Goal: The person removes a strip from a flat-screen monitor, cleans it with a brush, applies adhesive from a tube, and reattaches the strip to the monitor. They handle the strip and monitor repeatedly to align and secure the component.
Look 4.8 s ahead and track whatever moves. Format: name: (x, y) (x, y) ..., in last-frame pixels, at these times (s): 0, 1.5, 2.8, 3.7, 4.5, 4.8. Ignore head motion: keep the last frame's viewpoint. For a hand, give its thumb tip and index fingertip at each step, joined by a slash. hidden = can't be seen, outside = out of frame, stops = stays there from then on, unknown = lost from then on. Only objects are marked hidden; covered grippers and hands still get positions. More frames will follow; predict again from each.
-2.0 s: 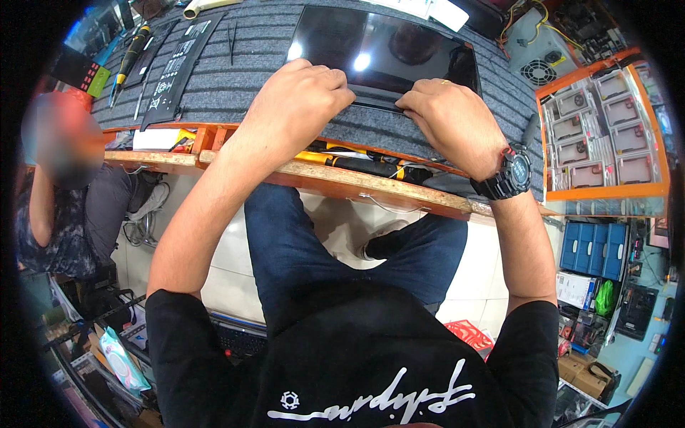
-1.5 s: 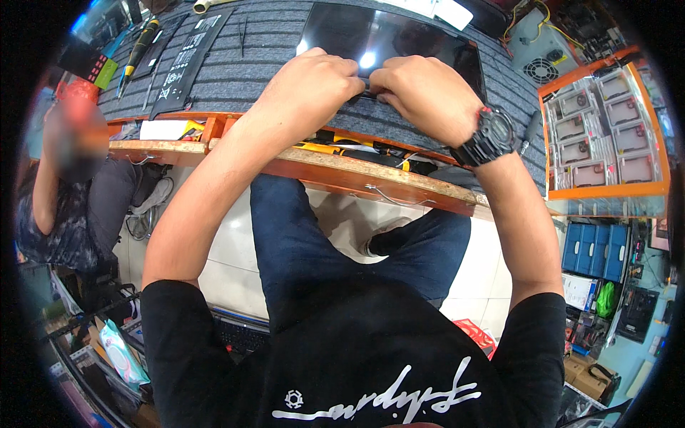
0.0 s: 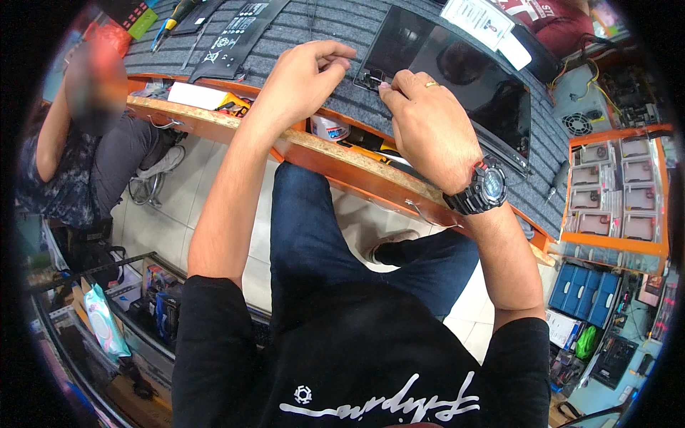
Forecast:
long black plastic strip: (471, 143) (430, 148) (457, 153) (456, 154) (453, 150) (437, 148)
left hand: (337, 66)/(348, 53) (414, 205)/(432, 181) (419, 206)/(441, 160) (420, 206)/(439, 162) (425, 195)/(445, 160) (431, 193)/(449, 161)
right hand: (401, 108)/(387, 90) (480, 179)/(470, 145) (516, 184)/(513, 160) (528, 181)/(526, 167) (526, 180)/(527, 169) (519, 176)/(521, 162)

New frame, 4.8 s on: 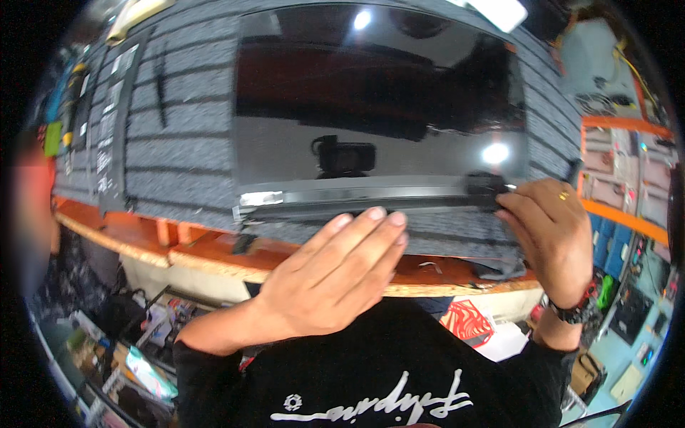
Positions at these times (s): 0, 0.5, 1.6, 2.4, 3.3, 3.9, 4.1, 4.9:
long black plastic strip: (380, 207) (394, 203) (386, 205) (387, 204) (366, 211) (293, 213) (284, 212) (345, 208)
left hand: (376, 273)/(393, 237) (357, 317)/(358, 297) (248, 230)/(253, 205) (258, 230)/(258, 207) (264, 230)/(248, 199) (272, 224)/(247, 207) (270, 223)/(244, 209) (263, 219)/(243, 209)
right hand: (509, 218)/(513, 202) (524, 210)/(528, 199) (523, 206)/(527, 197) (525, 211)/(529, 201) (414, 203)/(428, 190) (320, 203)/(332, 184) (306, 202)/(319, 184) (373, 242)/(360, 216)

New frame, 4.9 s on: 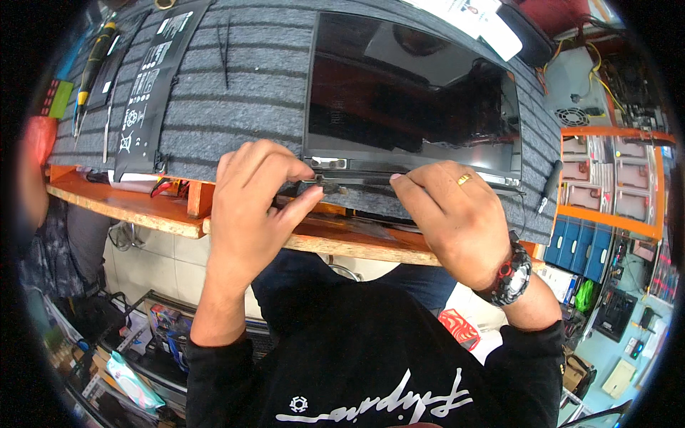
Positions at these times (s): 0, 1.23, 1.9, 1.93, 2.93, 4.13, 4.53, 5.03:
black flat-screen monitor panel: (417, 98) (431, 108) (423, 111) (421, 110) (513, 222) (559, 262) (522, 238) (431, 112)
long black plastic strip: (396, 180) (411, 162) (401, 170) (401, 169) (471, 319) (493, 322) (464, 304) (392, 183)
left hand: (310, 192)/(299, 177) (321, 47)/(280, 60) (330, 63)/(249, 60) (343, 63)/(256, 61) (126, 390)/(127, 65) (253, 424)/(339, 9) (378, 234)/(370, 55) (293, 20)/(313, 21)
right hand: (416, 210)/(410, 186) (520, 118)/(515, 101) (518, 126)/(518, 112) (517, 126)/(518, 112) (609, 220)/(584, 170) (604, 298)/(597, 237) (601, 275)/(581, 212) (547, 137)/(509, 133)

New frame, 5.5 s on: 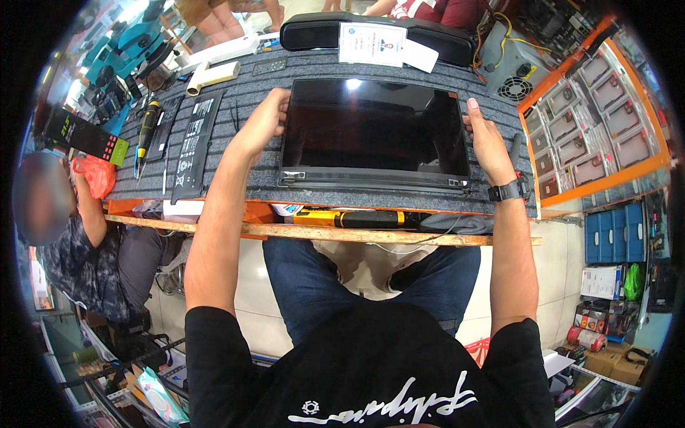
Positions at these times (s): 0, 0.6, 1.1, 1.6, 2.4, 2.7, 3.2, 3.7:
left hand: (288, 90)/(299, 102) (290, 78)/(292, 93) (258, 176)/(261, 169) (288, 187)/(284, 176) (296, 205)/(292, 193) (291, 192)/(286, 182) (275, 182)/(272, 174) (277, 208)/(262, 202)
right hand: (470, 101)/(465, 124) (477, 108)/(475, 120) (544, 179)/(534, 190) (513, 147)/(533, 146) (517, 151)/(533, 146) (514, 154)/(530, 150) (523, 160)/(532, 153) (566, 272)/(553, 282)

